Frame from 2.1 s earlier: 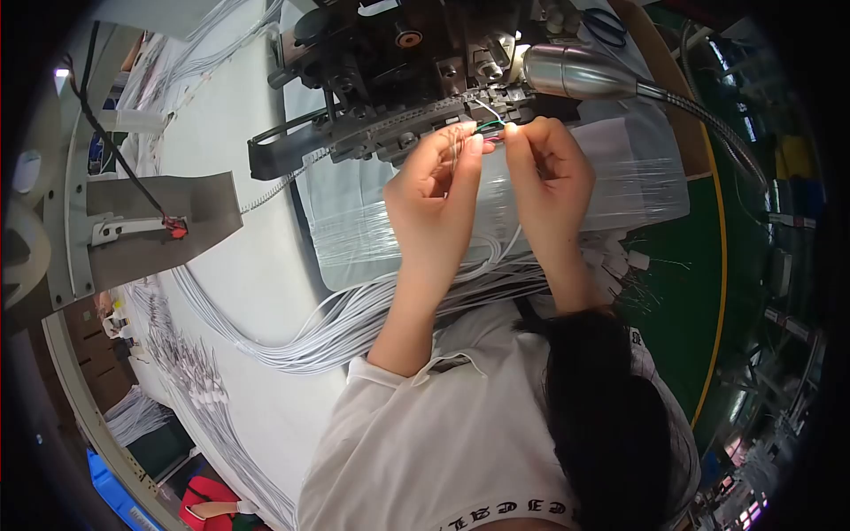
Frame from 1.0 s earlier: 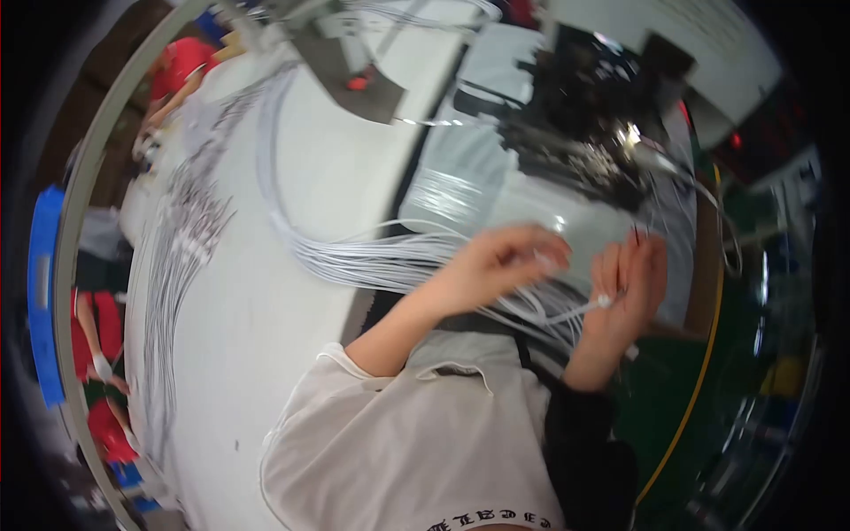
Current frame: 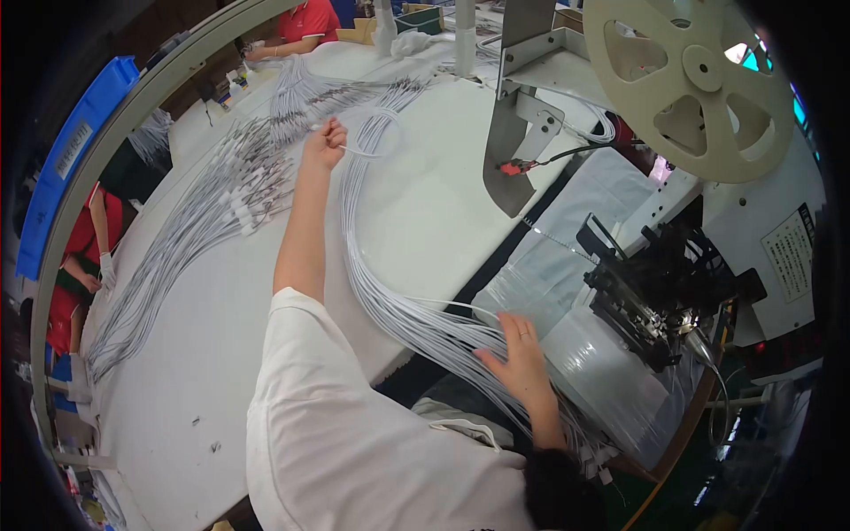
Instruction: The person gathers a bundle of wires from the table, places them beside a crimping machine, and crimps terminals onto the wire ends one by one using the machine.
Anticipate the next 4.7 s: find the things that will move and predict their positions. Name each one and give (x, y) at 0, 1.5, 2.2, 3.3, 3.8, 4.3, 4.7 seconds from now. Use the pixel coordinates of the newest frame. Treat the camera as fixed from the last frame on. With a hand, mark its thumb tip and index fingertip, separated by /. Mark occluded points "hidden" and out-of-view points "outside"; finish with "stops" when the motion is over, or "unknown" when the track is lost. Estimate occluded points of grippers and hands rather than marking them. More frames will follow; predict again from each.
short coiled white cable: (372, 135) (431, 145) (431, 145) hidden hidden hidden hidden
bundle of long white cables with white caps: (398, 316) (395, 323) (390, 327) (485, 405) outside hidden hidden
left hand: (327, 118)/(332, 119) (331, 130)/(328, 134) (295, 100)/(292, 105) (326, 347)/(318, 309) unknown
right hand: (482, 351)/(506, 313) (527, 439)/(564, 411) (547, 450)/(561, 438) (630, 495)/(636, 497) unknown

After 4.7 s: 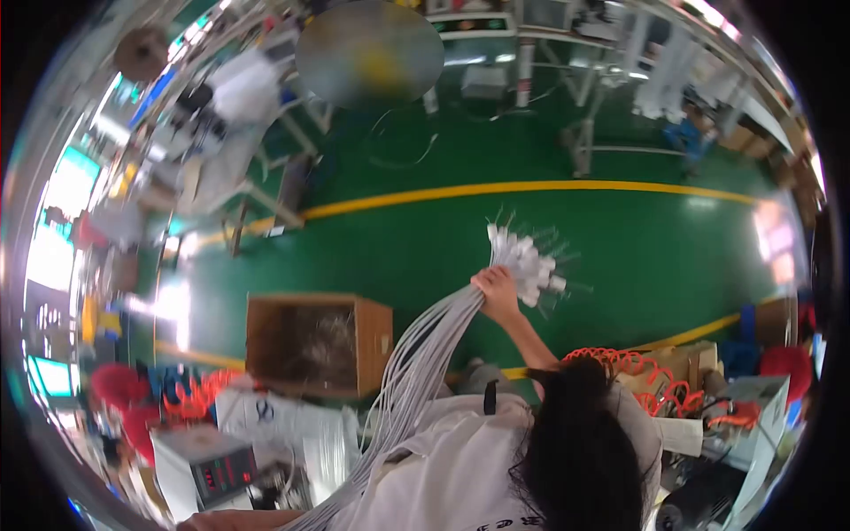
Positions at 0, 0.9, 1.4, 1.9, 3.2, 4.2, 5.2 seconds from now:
bundle of long white cables with white caps: (396, 405) (460, 86) (713, 95) hidden (801, 283) (803, 337) (749, 431)
left hand: outside outside (746, 57)/(753, 62) unknown
right hand: (477, 292)/(475, 283) (530, 229)/(541, 213) (673, 119)/(674, 113) unknown

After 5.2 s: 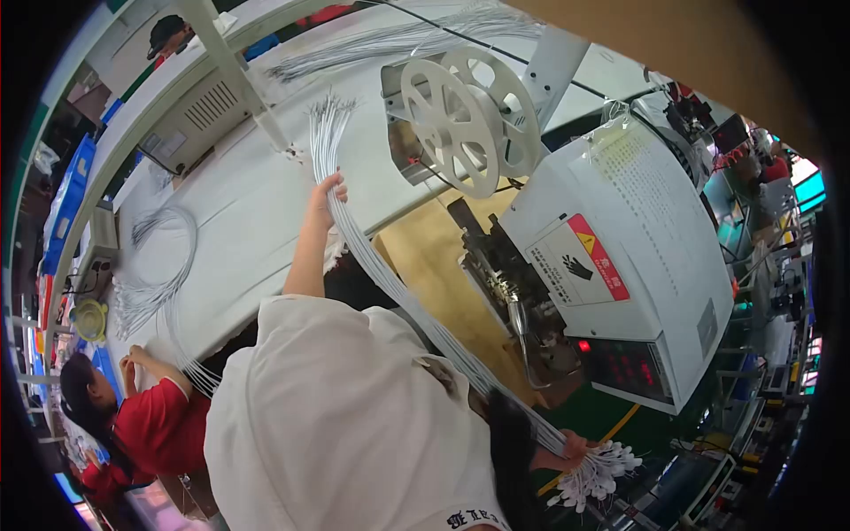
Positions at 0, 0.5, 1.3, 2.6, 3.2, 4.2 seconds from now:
bundle of long white cables with white caps: (422, 319) (380, 314) (359, 300) (401, 369) (406, 364) (410, 384)
left hand: (336, 175)/(340, 168) (333, 184)/(338, 180) (353, 102)/(359, 104) (440, 438)/(447, 430) (451, 432)/(464, 424) (455, 444)/(456, 437)
right hand: (584, 452)/(598, 443) (494, 447)/(501, 442) (401, 418)/(411, 419) (422, 406)/(437, 397) (438, 440)/(450, 432) (436, 445)/(437, 439)

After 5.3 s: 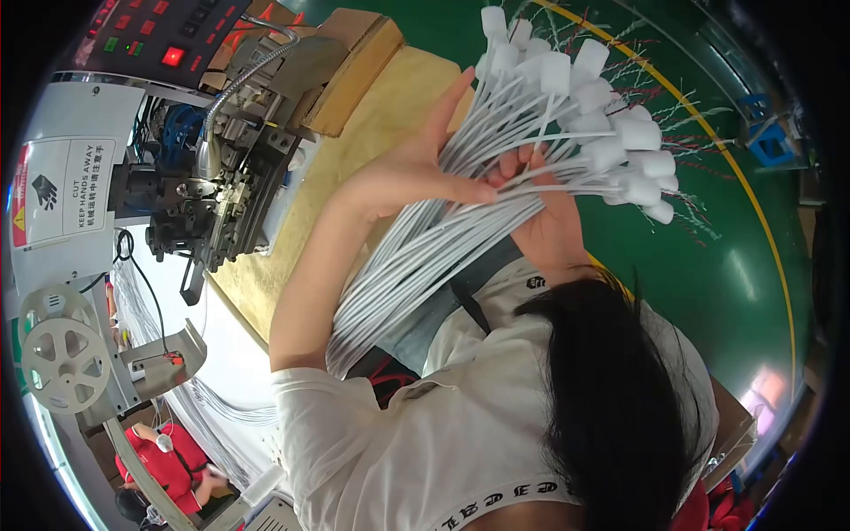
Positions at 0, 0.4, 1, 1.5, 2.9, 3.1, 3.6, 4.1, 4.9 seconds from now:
bundle of long white cables with white caps: (379, 299) (368, 300) (357, 318) (352, 329) outside (304, 530) (332, 409) (304, 346) (269, 352)
left hand: (488, 190)/(472, 82) (473, 175)/(457, 80) (433, 124)/(441, 130) (436, 155)/(435, 147) (157, 435)/(152, 418) (186, 528)/(188, 529) (224, 439)/(235, 440) (213, 352)/(217, 351) (234, 349)/(222, 340)
right hand: (539, 160)/(526, 154) (529, 149)/(512, 149) (603, 194)/(588, 192) (587, 177)/(568, 159) (463, 273)/(462, 304) (442, 329)/(447, 353) (278, 268)/(309, 287) (314, 181)/(324, 198) (344, 133)/(335, 131)

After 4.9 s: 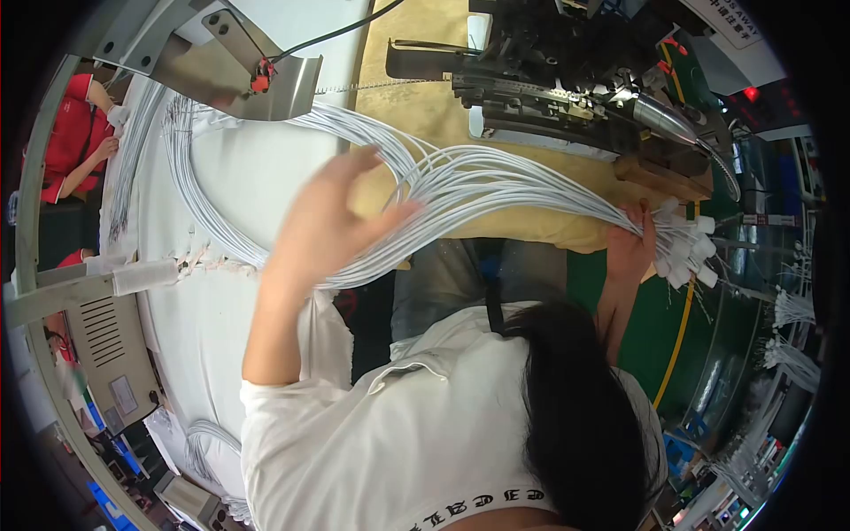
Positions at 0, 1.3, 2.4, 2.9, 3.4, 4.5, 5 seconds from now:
bundle of long white cables with white caps: (405, 232) (473, 190) (372, 215) stops
left hand: (398, 194)/(374, 153) (444, 194)/(467, 175) outside unknown
right hand: (650, 215)/(644, 200) (617, 227)/(598, 214) outside unknown

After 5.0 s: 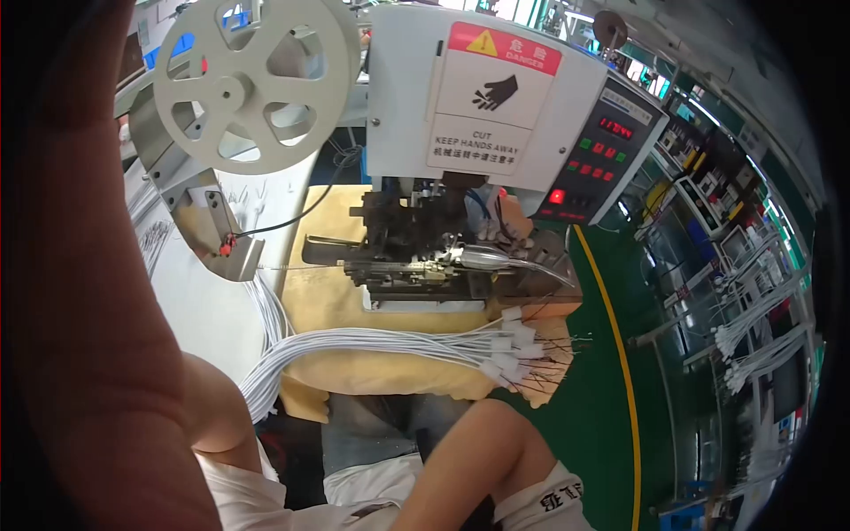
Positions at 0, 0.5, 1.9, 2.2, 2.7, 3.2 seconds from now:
left hand: (164, 357)/(82, 282) (173, 443)/(71, 378) (268, 458)/(173, 436) (275, 463)/(184, 445) (184, 448)/(103, 422) (284, 470)/(194, 465)

